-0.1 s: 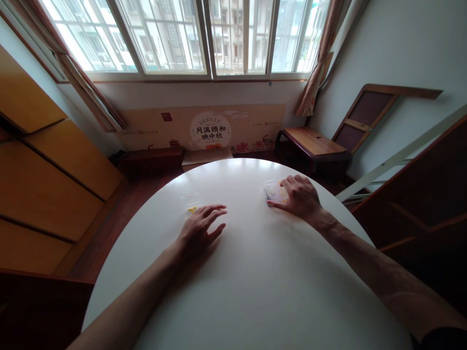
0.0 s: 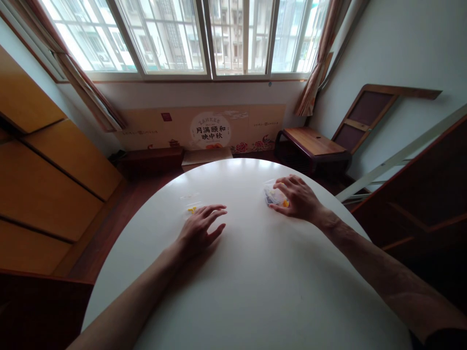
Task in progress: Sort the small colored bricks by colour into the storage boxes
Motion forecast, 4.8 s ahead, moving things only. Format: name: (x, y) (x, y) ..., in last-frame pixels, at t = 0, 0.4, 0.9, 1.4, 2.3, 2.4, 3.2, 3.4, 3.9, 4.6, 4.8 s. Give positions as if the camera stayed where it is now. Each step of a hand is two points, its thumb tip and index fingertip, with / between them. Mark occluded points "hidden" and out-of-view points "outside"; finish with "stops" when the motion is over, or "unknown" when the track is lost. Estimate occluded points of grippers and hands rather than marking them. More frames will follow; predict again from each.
small clear plastic box (yellow bricks): (193, 208) (193, 208) (193, 208) (193, 208) (200, 211) stops
left hand: (222, 224)/(227, 215) (223, 224)/(227, 216) (222, 224)/(227, 216) (203, 204)/(188, 183) (207, 216)/(209, 207) stops
right hand: (271, 204)/(274, 190) (278, 200)/(269, 190) (280, 200)/(272, 188) (263, 238)/(252, 234) (265, 237)/(258, 235) (264, 237)/(258, 235) (289, 198)/(297, 182) (287, 200)/(293, 184) (285, 201)/(286, 185) stops

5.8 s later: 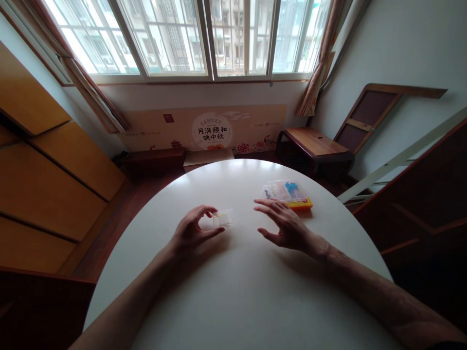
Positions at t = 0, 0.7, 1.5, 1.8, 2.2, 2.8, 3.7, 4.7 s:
small clear plastic box (yellow bricks): (220, 219) (253, 208) (298, 190) stops
left hand: (222, 229)/(215, 213) (231, 248)/(234, 217) (231, 247)/(234, 223) (230, 247)/(234, 223) (229, 238)/(230, 220) (248, 255)/(241, 218) (254, 266)/(250, 224) (250, 268)/(247, 225)
right hand: (261, 229)/(254, 211) (265, 214)/(262, 202) (296, 191)/(293, 179) (297, 189)/(295, 177) (299, 211)/(291, 202) (272, 257)/(262, 223) (265, 258)/(257, 224) (261, 258)/(254, 224)

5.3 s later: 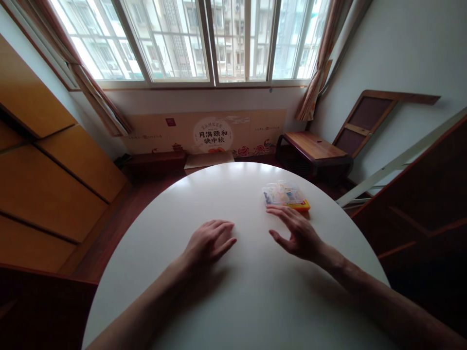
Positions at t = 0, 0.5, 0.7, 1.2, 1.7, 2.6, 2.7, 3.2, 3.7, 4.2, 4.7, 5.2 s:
medium clear plastic box (white bricks): (278, 193) (278, 193) (278, 193) (278, 193) (278, 193) (278, 193) (278, 193) (278, 193) (278, 193) (278, 193) (278, 193) (265, 206)
small clear plastic box (yellow bricks): (294, 193) (293, 190) (287, 193) (232, 227) (236, 226) (242, 227) (242, 226) (239, 218) (228, 222) (205, 210) (208, 209) (206, 206)
left hand: (234, 240)/(235, 230) (230, 243)/(232, 232) (230, 243)/(233, 232) (231, 238)/(230, 225) (238, 232)/(239, 228) (234, 238)/(241, 221) (234, 238)/(242, 222) (228, 227)/(232, 214) (222, 237)/(220, 219) (203, 218)/(199, 209) (202, 218)/(198, 205) (216, 223)/(216, 214)
right hand: (273, 230)/(267, 212) (287, 191)/(284, 182) (281, 196)/(280, 185) (236, 238)/(234, 226) (244, 230)/(237, 225) (253, 221)/(244, 217) (254, 220)/(244, 216) (249, 218)/(247, 214) (230, 204)/(231, 203) (262, 196)/(261, 179) (280, 210)/(273, 182) (264, 225)/(255, 191)

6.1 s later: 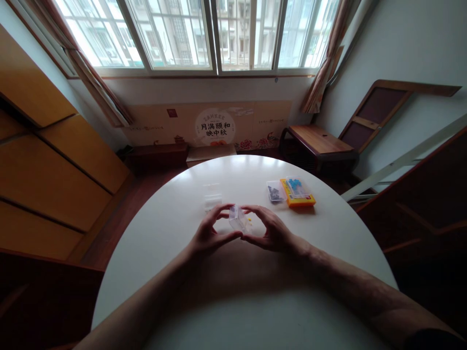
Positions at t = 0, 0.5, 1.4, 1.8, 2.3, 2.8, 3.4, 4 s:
medium clear plastic box (white bricks): (236, 220) (237, 217) (240, 217) (241, 215) (245, 215) (250, 214) (234, 206) (224, 197)
left hand: (239, 234)/(233, 206) (240, 230)/(236, 203) (242, 230)/(237, 201) (239, 228)/(235, 199) (236, 230)/(237, 204) (235, 231)/(246, 211) (228, 224)/(225, 202) (209, 211)/(212, 206)
right hand: (243, 239)/(242, 208) (245, 232)/(238, 209) (247, 231)/(239, 209) (253, 224)/(241, 205) (259, 215)/(250, 207) (258, 211)/(251, 209) (251, 196)/(250, 199) (239, 178)/(238, 179)

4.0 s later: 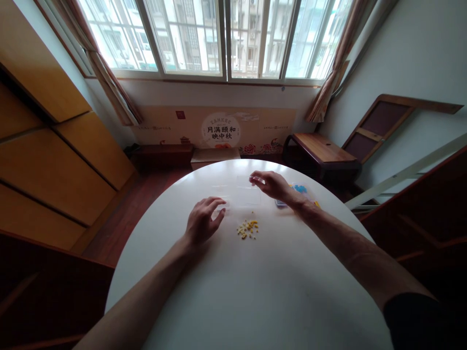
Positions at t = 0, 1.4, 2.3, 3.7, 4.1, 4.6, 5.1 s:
large clear plastic box (blue bricks): (301, 192) (306, 192) (253, 215) (258, 216) (256, 210) (257, 212) (261, 212)
left hand: (223, 209)/(226, 206) (230, 209)/(231, 209) (248, 221)/(245, 209) (253, 222)/(249, 206) (246, 220)/(244, 199) (245, 223)/(247, 203) (249, 231)/(254, 206)
right hand: (252, 180)/(251, 182) (296, 193)/(312, 180) (259, 229)/(255, 213) (270, 213)/(260, 208) (268, 215)/(264, 202) (268, 213)/(267, 207) (269, 212)/(268, 209)

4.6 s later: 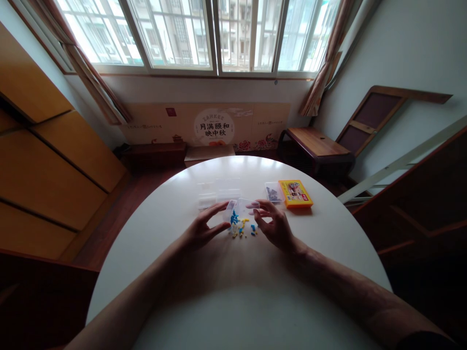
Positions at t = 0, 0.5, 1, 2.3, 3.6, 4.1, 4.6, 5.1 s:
large clear plastic box (blue bricks): (242, 212) (247, 212) (247, 212) (251, 192) (246, 197) stops
left hand: (229, 224)/(232, 203) (234, 233)/(239, 206) (235, 233)/(239, 206) (222, 220)/(221, 203) (209, 208)/(213, 208) (209, 209)/(212, 207) (217, 209)/(217, 206) (220, 211)/(220, 208)
right hand: (254, 212)/(254, 206) (256, 211)/(255, 208) (256, 211)/(255, 209) (261, 177)/(261, 178) (250, 182)/(248, 180) (248, 184)/(248, 176) (277, 204)/(274, 180) (277, 208)/(270, 182)

